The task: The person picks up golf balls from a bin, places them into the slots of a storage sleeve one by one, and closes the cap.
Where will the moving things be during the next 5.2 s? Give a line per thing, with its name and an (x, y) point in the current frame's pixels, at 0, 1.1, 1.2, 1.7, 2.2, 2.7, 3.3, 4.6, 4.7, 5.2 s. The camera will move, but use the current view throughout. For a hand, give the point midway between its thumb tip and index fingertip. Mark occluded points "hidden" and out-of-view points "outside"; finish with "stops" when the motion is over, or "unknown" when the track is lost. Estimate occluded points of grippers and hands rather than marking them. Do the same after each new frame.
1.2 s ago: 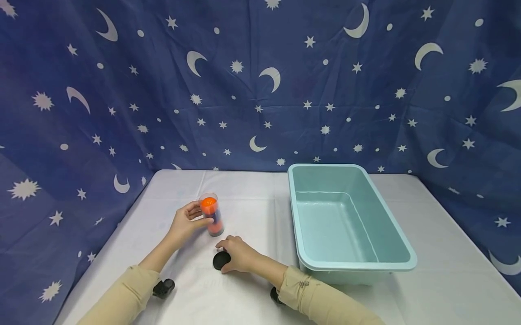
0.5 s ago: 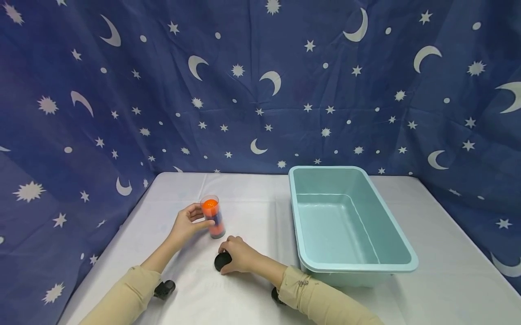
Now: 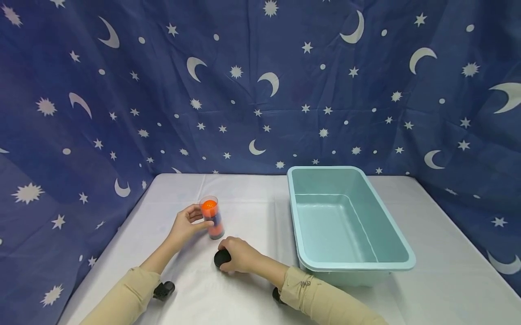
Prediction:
round black cap: (222, 258) (216, 241) (216, 237) (217, 224) (216, 209) (213, 195) (210, 188) (208, 194) (206, 197) (206, 198)
right hand: (219, 260) (213, 243) (212, 238) (212, 225) (211, 207) (205, 193) (202, 184) (204, 195) (204, 198) (205, 202)

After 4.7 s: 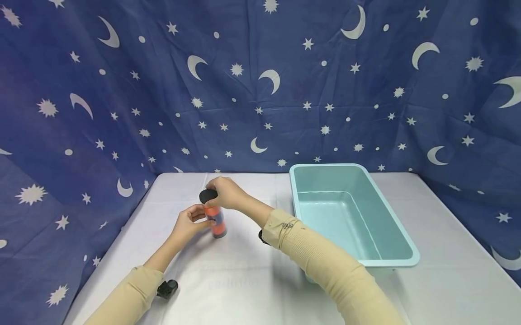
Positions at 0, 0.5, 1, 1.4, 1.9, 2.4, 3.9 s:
left hand: (212, 216) (212, 215) (212, 215) (212, 215) (212, 213) (201, 210) (202, 220)
right hand: (206, 198) (207, 201) (211, 204) (210, 204) (210, 202) (224, 204) (229, 209)

